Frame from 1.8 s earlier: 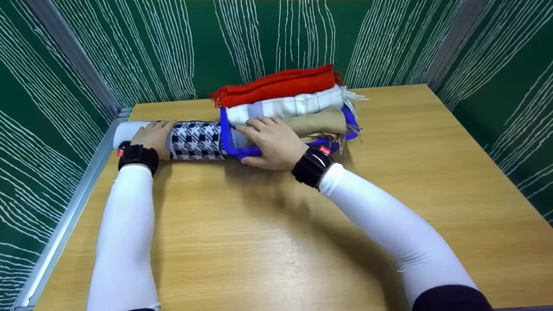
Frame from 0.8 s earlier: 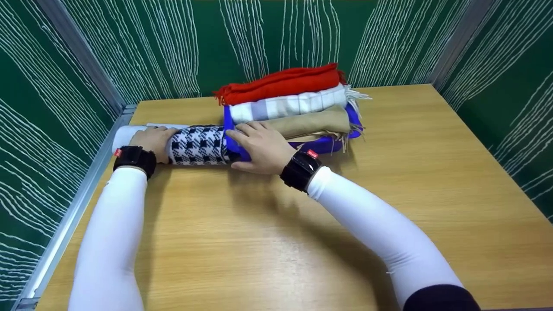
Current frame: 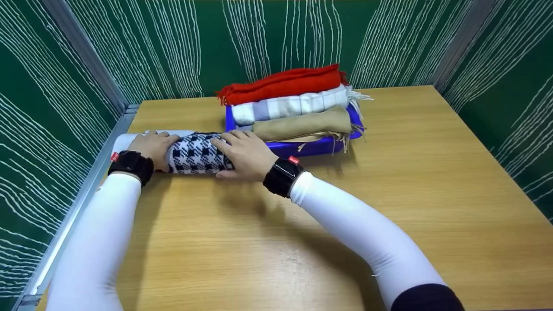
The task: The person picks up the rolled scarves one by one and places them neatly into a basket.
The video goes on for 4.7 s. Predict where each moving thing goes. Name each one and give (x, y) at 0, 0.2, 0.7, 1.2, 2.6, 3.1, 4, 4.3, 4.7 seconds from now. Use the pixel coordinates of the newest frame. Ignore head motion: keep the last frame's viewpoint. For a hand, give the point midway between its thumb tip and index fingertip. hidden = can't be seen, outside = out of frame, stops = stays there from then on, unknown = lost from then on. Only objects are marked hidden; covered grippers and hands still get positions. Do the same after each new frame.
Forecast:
rolled black and white houndstooth scarf: (179, 153) (178, 155) (177, 160) (177, 165) (178, 168) (179, 171) (175, 169) (173, 166) (168, 163)
left hand: (185, 153) (186, 155) (187, 160) (188, 165) (168, 167) (166, 168) (165, 163) (164, 160) (159, 157)
right hand: (225, 156) (221, 159) (214, 167) (207, 172) (220, 173) (222, 172) (220, 167) (219, 164) (216, 160)

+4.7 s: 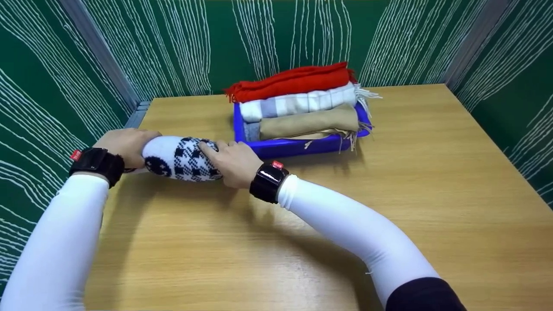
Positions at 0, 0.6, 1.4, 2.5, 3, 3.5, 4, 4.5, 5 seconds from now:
rolled black and white houndstooth scarf: (177, 158) (172, 151) (182, 130) (209, 111) (223, 104) (236, 100) (249, 97) (264, 93) (281, 90)
left hand: (168, 152) (160, 147) (165, 130) (190, 113) (203, 107) (213, 101) (224, 98) (237, 95) (253, 92)
right hand: (224, 157) (220, 150) (231, 126) (247, 114) (262, 110) (274, 101) (299, 83) (314, 83) (330, 82)

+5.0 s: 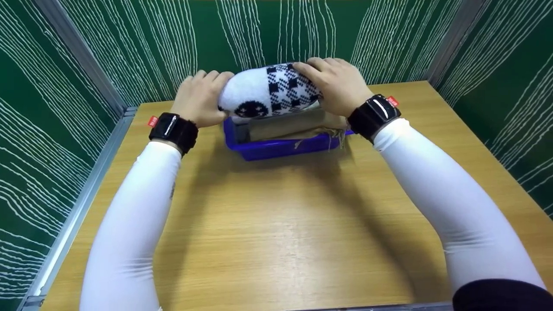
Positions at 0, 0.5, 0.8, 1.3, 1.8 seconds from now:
rolled black and white houndstooth scarf: (270, 91) (282, 90) (287, 89) (291, 94) (291, 100)
left hand: (241, 94) (256, 92) (261, 94) (265, 98) (266, 105)
right hand: (317, 81) (328, 80) (335, 78) (341, 81) (338, 87)

